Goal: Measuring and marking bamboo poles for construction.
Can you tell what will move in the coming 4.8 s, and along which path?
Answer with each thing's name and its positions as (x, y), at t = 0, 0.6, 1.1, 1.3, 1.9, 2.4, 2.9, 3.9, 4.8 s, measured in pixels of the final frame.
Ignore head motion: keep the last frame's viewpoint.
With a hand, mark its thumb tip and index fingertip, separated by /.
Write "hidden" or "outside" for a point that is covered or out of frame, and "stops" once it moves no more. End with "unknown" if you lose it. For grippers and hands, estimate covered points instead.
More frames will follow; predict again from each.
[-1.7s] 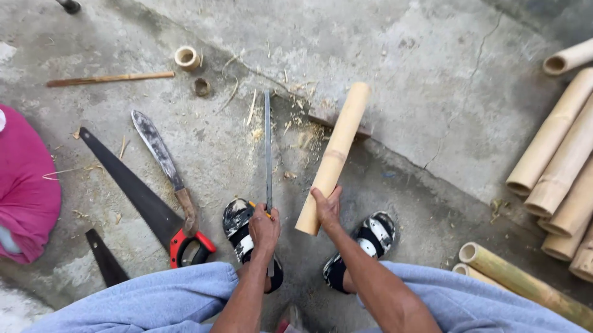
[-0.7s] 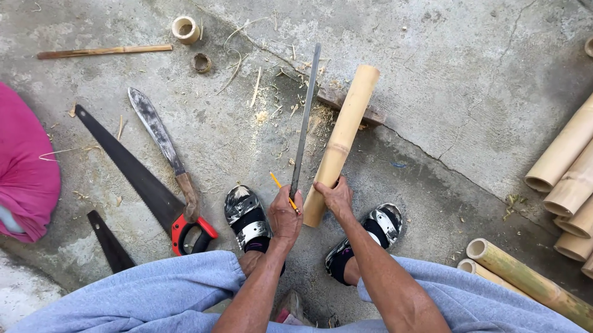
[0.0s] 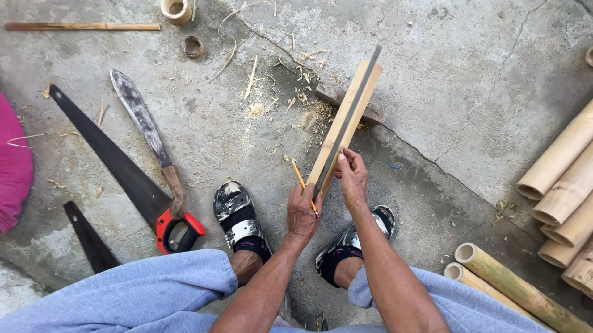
yellow pencil: (305, 188) (309, 185) (299, 205) (291, 221) (294, 221) (294, 220) (296, 195) (311, 197) (309, 202)
smooth tan bamboo pole: (343, 131) (339, 137) (337, 140) (336, 144) (337, 143) (338, 143) (339, 140) (343, 138) (341, 134)
left hand: (319, 193)/(314, 188) (323, 194)/(319, 189) (318, 216)/(308, 208) (308, 233)/(300, 225) (306, 229)/(300, 228) (305, 230)/(300, 227) (303, 197)/(301, 184) (319, 190)/(319, 189) (316, 195)/(315, 193)

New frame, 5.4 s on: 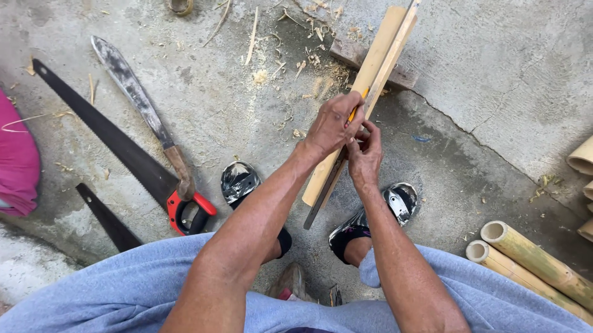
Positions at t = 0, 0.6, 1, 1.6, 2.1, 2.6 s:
long metal ruler: (363, 111) (367, 115) (359, 116) (354, 120) (309, 115) (286, 134)
yellow pencil: (357, 106) (394, 48) (340, 134) (284, 212) (280, 171) (260, 179)
smooth tan bamboo pole: (359, 109) (361, 115) (357, 113) (349, 118) (360, 116) (426, 94)
left hand: (362, 106)/(358, 109) (401, 39)/(399, 44) (349, 132)/(345, 134) (294, 211)/(294, 209) (293, 173)/(288, 169) (271, 181)/(264, 171)
right hand: (350, 137)/(362, 121) (354, 140)/(368, 124) (347, 139)/(361, 123) (345, 140)/(360, 122) (338, 131)/(359, 127) (401, 108)/(426, 97)

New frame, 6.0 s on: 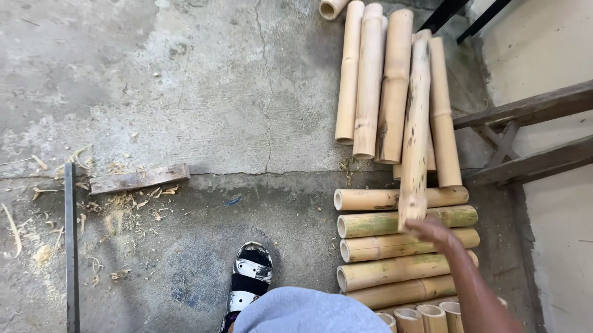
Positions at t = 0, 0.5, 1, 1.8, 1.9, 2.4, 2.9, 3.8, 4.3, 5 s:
long metal ruler: hidden (89, 253) (49, 270) (41, 297) (46, 289) (74, 274) (82, 270) (73, 273) (63, 279) outside
yellow pencil: hidden (84, 325) (60, 330) hidden hidden hidden hidden hidden hidden (32, 325)
bamboo pole with dark blotches: (416, 131) (409, 170) (418, 99) (146, 155) (150, 165) (152, 167) (160, 164) (141, 136) (133, 134) (126, 139)
right hand: (404, 222)/(409, 223) (385, 217)/(410, 210) (382, 193)/(388, 185) (117, 212)/(157, 201) (121, 217)/(154, 206) (143, 190)/(143, 199) (165, 185)/(150, 205) (156, 153)/(103, 161) (147, 154)/(96, 163) (130, 160)/(79, 171)

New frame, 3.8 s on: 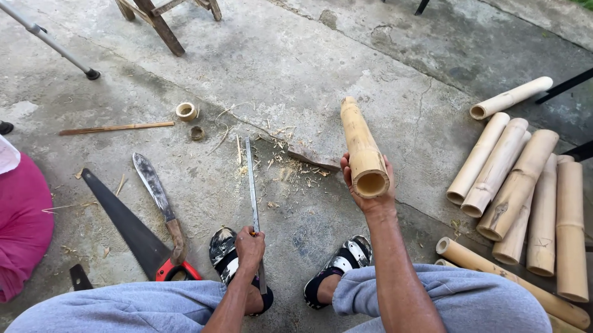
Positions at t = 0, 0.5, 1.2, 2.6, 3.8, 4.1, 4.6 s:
long metal ruler: (255, 209) (252, 208) (327, 135) (258, 175) (254, 180) (258, 186) (264, 182)
yellow pencil: hidden hidden (310, 201) (255, 224) (252, 225) (255, 227) (258, 226)
bamboo pole with dark blotches: (360, 148) (354, 145) (349, 146) (334, 158) (311, 167) (313, 170) (308, 186)
left hand: (262, 232)/(255, 232) (259, 232)/(253, 229) (342, 196)/(328, 184) (275, 217)/(269, 213) (269, 219)/(263, 218) stops
right hand: (384, 156)/(353, 148) (377, 155)/(347, 148) (366, 154)/(338, 148) (344, 166)/(327, 170) (311, 187)/(304, 200) (298, 216)/(303, 218) (286, 240)/(303, 240)

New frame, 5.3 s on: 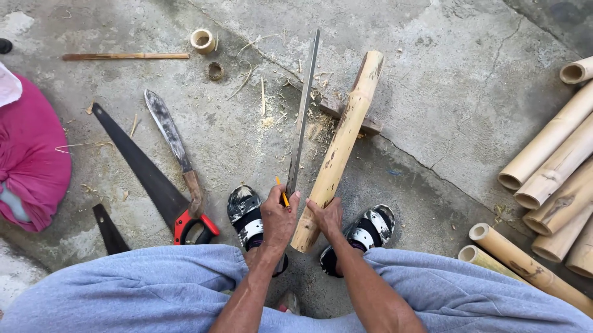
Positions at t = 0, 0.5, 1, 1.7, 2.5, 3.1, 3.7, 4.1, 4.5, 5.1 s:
long metal ruler: (298, 148) (298, 146) (297, 143) (303, 134) (304, 141) (334, 139) (347, 142) (347, 141) (348, 142) (346, 137)
yellow pencil: (283, 194) (283, 196) (282, 194) (284, 191) (285, 189) (308, 182) (321, 173) (323, 172) (324, 173) (286, 196)
left hand: (297, 193)/(290, 191) (297, 194)/(288, 191) (297, 192)/(288, 187) (299, 192)/(289, 185) (300, 191)/(289, 183) (321, 186)/(314, 180) (333, 180)/(330, 176) (332, 181)/(331, 174) (333, 181)/(331, 174) (306, 200)/(297, 202)
right hand: (308, 200)/(330, 201) (306, 197)/(326, 200) (307, 197)/(327, 197) (311, 194)/(328, 198) (309, 198)/(327, 189) (337, 174)/(345, 170) (340, 161)/(347, 149) (339, 160)/(348, 148) (340, 160)/(350, 148) (338, 157)/(348, 140)

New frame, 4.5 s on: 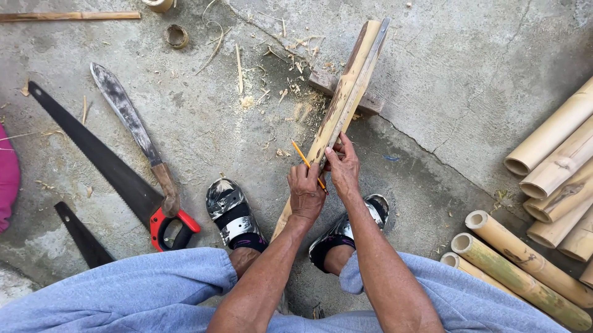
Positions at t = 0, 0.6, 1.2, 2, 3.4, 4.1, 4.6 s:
yellow pencil: (309, 166) (266, 197) (281, 202) (278, 204) (281, 202) (279, 173) (308, 165)
left hand: (320, 175)/(318, 168) (290, 200)/(280, 202) (303, 218)/(294, 215) (301, 218)/(292, 217) (298, 224)/(292, 220) (281, 171)/(286, 163) (308, 166)/(310, 164)

